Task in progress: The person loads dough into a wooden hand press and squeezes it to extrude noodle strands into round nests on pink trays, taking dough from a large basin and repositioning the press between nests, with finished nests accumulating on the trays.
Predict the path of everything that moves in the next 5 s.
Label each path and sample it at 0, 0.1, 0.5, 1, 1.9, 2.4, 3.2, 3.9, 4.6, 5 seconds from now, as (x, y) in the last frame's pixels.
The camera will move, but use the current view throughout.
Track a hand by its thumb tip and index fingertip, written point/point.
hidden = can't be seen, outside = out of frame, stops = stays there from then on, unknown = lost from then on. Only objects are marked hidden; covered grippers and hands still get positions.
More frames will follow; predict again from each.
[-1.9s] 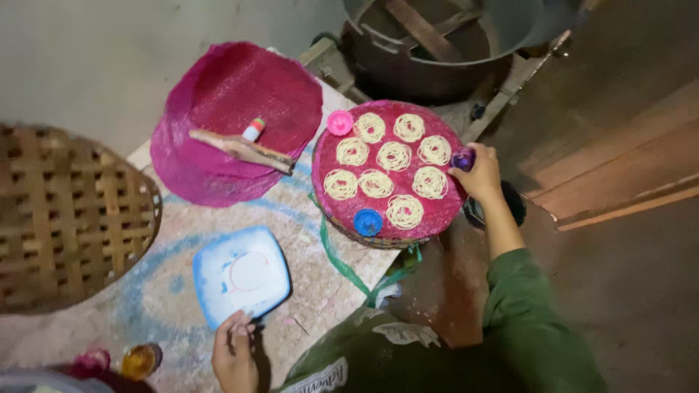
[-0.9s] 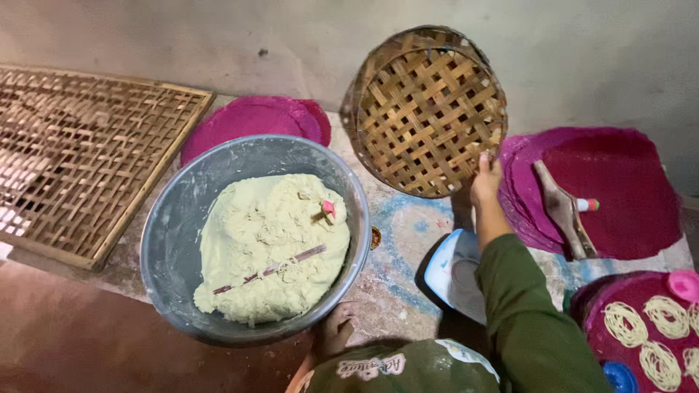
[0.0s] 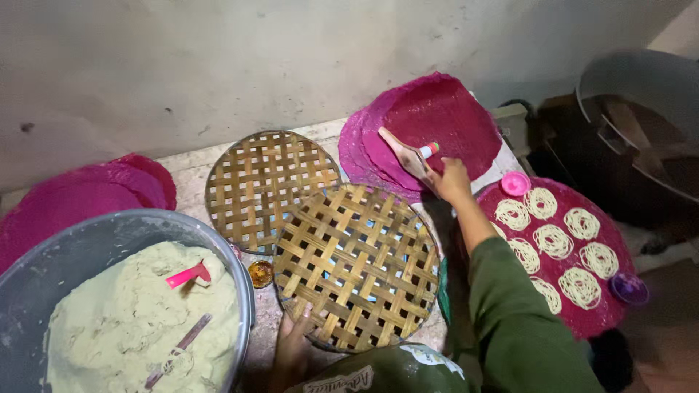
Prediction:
wooden hand press: (413, 160) (410, 157) (379, 197) (263, 309) (72, 310) (124, 305) (18, 301) outside (155, 359) (158, 378)
dark pink round mesh mat: (442, 129) (442, 129) (442, 129) (444, 129) (352, 220) (289, 257) stops
left hand: (306, 310)/(307, 296) (310, 306)/(310, 293) (342, 305)/(305, 276) (307, 306)/(307, 297) outside/(35, 384) (125, 374)/(128, 344) outside outside outside outside
right hand: (424, 168)/(439, 156) (418, 182)/(435, 166) (419, 226)/(406, 212) (419, 160)/(421, 163) (382, 274)/(369, 259) (112, 354)/(119, 343) outside/(50, 309) outside (94, 337)/(41, 336) outside

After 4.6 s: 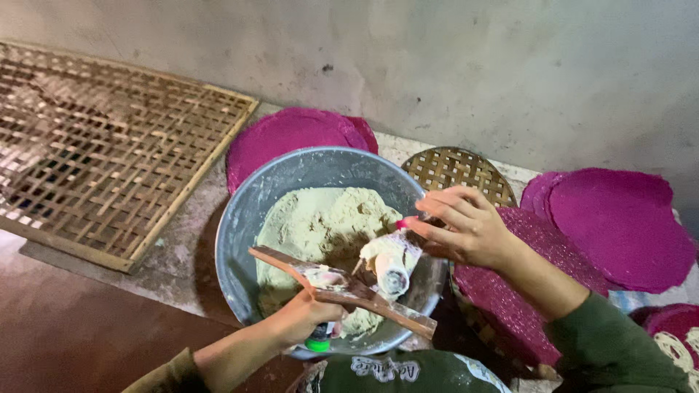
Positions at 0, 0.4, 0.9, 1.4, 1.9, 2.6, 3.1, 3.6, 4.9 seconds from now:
wooden hand press: (341, 286) (344, 300) (332, 280) (304, 290) (308, 292) (286, 242) (287, 237) (238, 253) (229, 267)
flat wooden dough spatula: hidden hidden hidden hidden hidden hidden hidden (314, 290) (327, 255)
left hand: (339, 316)/(348, 311) (342, 328)/(347, 307) (343, 302)/(346, 282) (307, 286)/(292, 276) (314, 300)/(303, 282) (285, 264)/(317, 223) (289, 260)/(317, 220) (272, 266)/(270, 254) (262, 274)/(241, 250)
right hand: (421, 245)/(411, 223) (448, 308)/(434, 297) (454, 311)/(439, 304) (478, 265)/(479, 273) (456, 264)/(457, 258) (373, 305)/(346, 296) (365, 306)/(339, 298) (356, 280)/(352, 262) (367, 252)/(358, 237)

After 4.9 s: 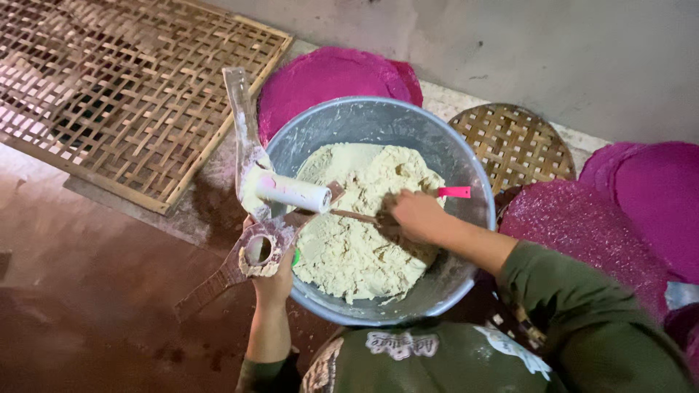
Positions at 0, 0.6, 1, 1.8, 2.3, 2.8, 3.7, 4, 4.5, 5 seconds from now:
wooden hand press: (259, 231) (261, 224) (258, 222) (336, 226) (327, 226) (306, 209) (255, 165) (351, 214) (429, 310) (633, 361)
flat wooden dough spatula: (358, 217) (352, 224) (348, 229) (381, 243) (373, 236) (398, 222) (374, 249) (426, 295) stops
left hand: (293, 241)/(271, 214) (291, 229)/(274, 206) (289, 225)/(266, 202) (353, 244)/(350, 211) (340, 234)/(330, 203) (315, 223)/(305, 197) (282, 172)/(272, 165) (346, 252)/(363, 221) (434, 310)/(438, 286) (596, 389)/(616, 306)
right hand: (404, 222)/(395, 204) (349, 205)/(348, 204) (377, 238)/(366, 235) (410, 241)/(404, 238) (417, 242)/(402, 230) (422, 228)/(408, 212) (389, 256)/(370, 236) (439, 233)/(425, 162) (487, 343)/(483, 326) outside/(612, 391)

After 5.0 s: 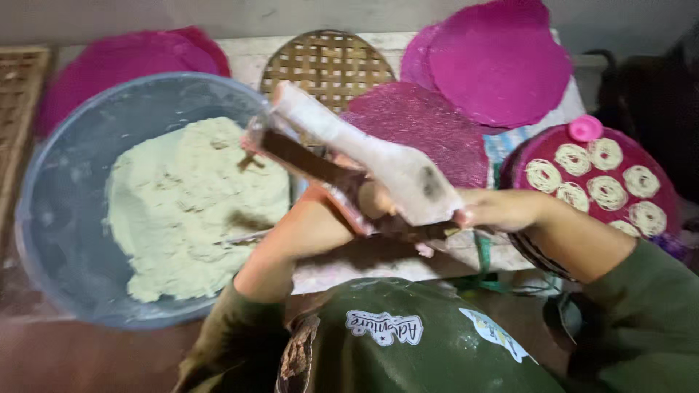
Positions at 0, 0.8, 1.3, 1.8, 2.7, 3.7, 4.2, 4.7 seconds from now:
round woven bamboo tray: (401, 215) (401, 215) (401, 215) (401, 215) (404, 224) (427, 227) stops
wooden hand press: (399, 191) (426, 171) (428, 167) (434, 158) (474, 153) (407, 171) (410, 163) (407, 150)
left hand: (378, 229)/(373, 153) (346, 128)/(356, 131) (345, 123)/(357, 127) (376, 125)/(401, 134) (345, 186)/(330, 164) (316, 137)/(340, 144) (314, 135)/(341, 139) (354, 141)/(377, 150)
right hand: (456, 215)/(410, 223) (461, 179)/(469, 217) (462, 174)/(472, 211) (470, 160)/(471, 187) (510, 165)/(485, 192) (439, 172)/(448, 198) (442, 161)/(457, 192) (444, 150)/(440, 164)

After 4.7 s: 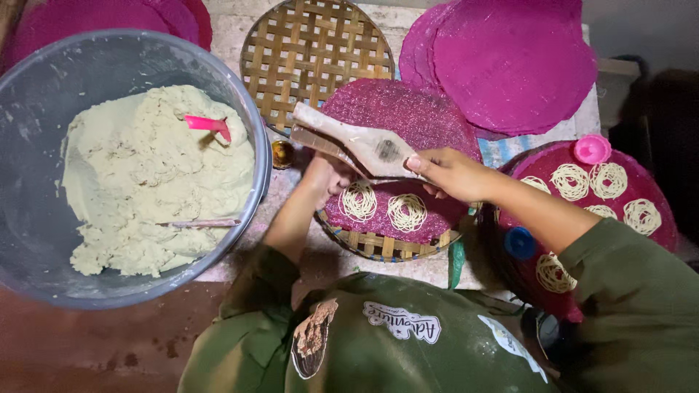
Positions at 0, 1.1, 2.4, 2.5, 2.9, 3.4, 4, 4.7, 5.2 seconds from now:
wooden hand press: (378, 152) (360, 119) (382, 85) (380, 89) (357, 77) (353, 77) (382, 84) (367, 283) (193, 206)
left hand: (324, 134)/(351, 146) (276, 80)/(286, 89) (319, 145)/(312, 116) (326, 106)/(313, 83) (279, 9)/(295, 35) (284, 16)/(292, 38) (322, 61)/(355, 81) (363, 293)/(384, 286) (172, 225)/(189, 221)
right hand: (412, 161)/(411, 174) (388, 122)/(404, 146) (409, 94)/(410, 118) (409, 97)/(407, 124) (381, 83)/(387, 92) (380, 77)/(390, 97) (414, 84)/(422, 115) (430, 294)/(449, 230) (370, 222)/(366, 195)

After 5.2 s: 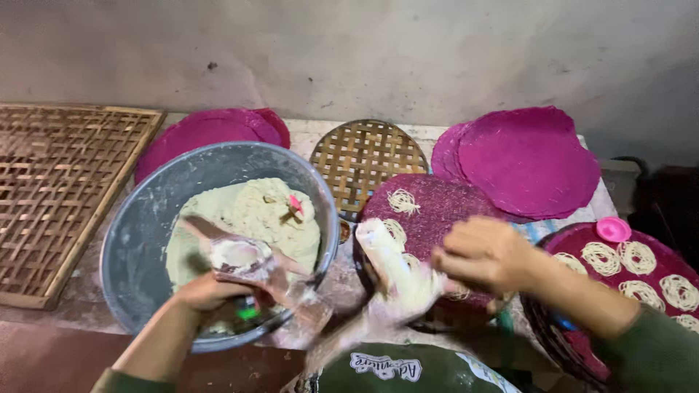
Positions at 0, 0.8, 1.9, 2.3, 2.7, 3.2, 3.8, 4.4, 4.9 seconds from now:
wooden hand press: (278, 275) (277, 230) (178, 183) (172, 186) (165, 186) (169, 186) (160, 193) (161, 195) (162, 258)
small noodle nest: (402, 202) (395, 192) (399, 199) (323, 190) hidden hidden hidden hidden hidden
left hand: (261, 290)/(273, 289) (274, 257)/(296, 244) (185, 203)/(219, 164) (177, 205)/(211, 168) (174, 205)/(204, 167) (179, 208)/(209, 169) (175, 209)/(205, 174) (175, 211)/(205, 175) (158, 285)/(171, 280)
right hand: (446, 278)/(442, 256) (385, 196)/(411, 163) (402, 197)/(404, 190) (347, 184)/(332, 180) (273, 247)/(236, 233) (288, 254)/(242, 241) (270, 263)/(242, 256) (274, 271)/(241, 257) (312, 302)/(311, 293)

